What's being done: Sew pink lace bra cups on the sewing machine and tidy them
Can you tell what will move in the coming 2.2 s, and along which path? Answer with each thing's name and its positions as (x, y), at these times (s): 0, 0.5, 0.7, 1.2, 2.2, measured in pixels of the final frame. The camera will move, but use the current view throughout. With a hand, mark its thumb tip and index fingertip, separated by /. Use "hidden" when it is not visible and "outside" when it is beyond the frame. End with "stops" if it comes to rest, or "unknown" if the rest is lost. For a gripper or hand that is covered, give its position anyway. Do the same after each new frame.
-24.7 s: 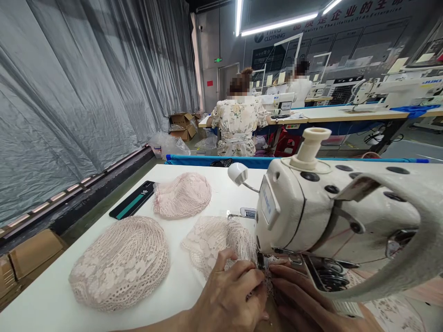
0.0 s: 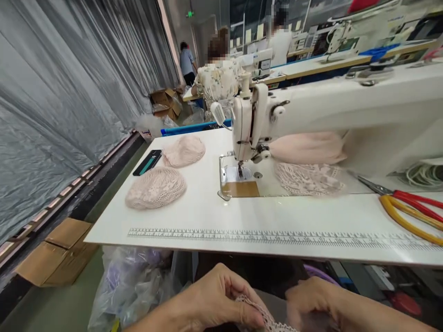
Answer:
pink lace bra cup: (263, 316) outside outside outside outside
left hand: (271, 325)/(271, 317) outside outside outside (282, 330)/(277, 331)
right hand: outside outside outside outside (274, 318)/(283, 329)

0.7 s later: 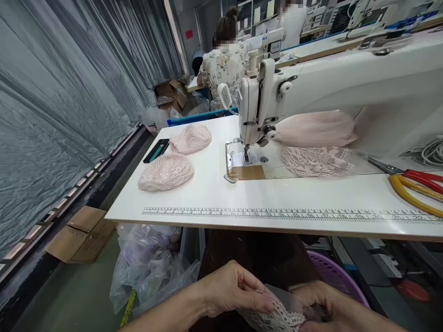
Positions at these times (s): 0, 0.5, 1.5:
pink lace bra cup: (278, 312) (275, 301) (274, 291)
left hand: (282, 313)/(281, 303) (277, 311)/(272, 300) (281, 289)/(277, 292)
right hand: outside (279, 311)/(295, 319) (275, 279)/(282, 289)

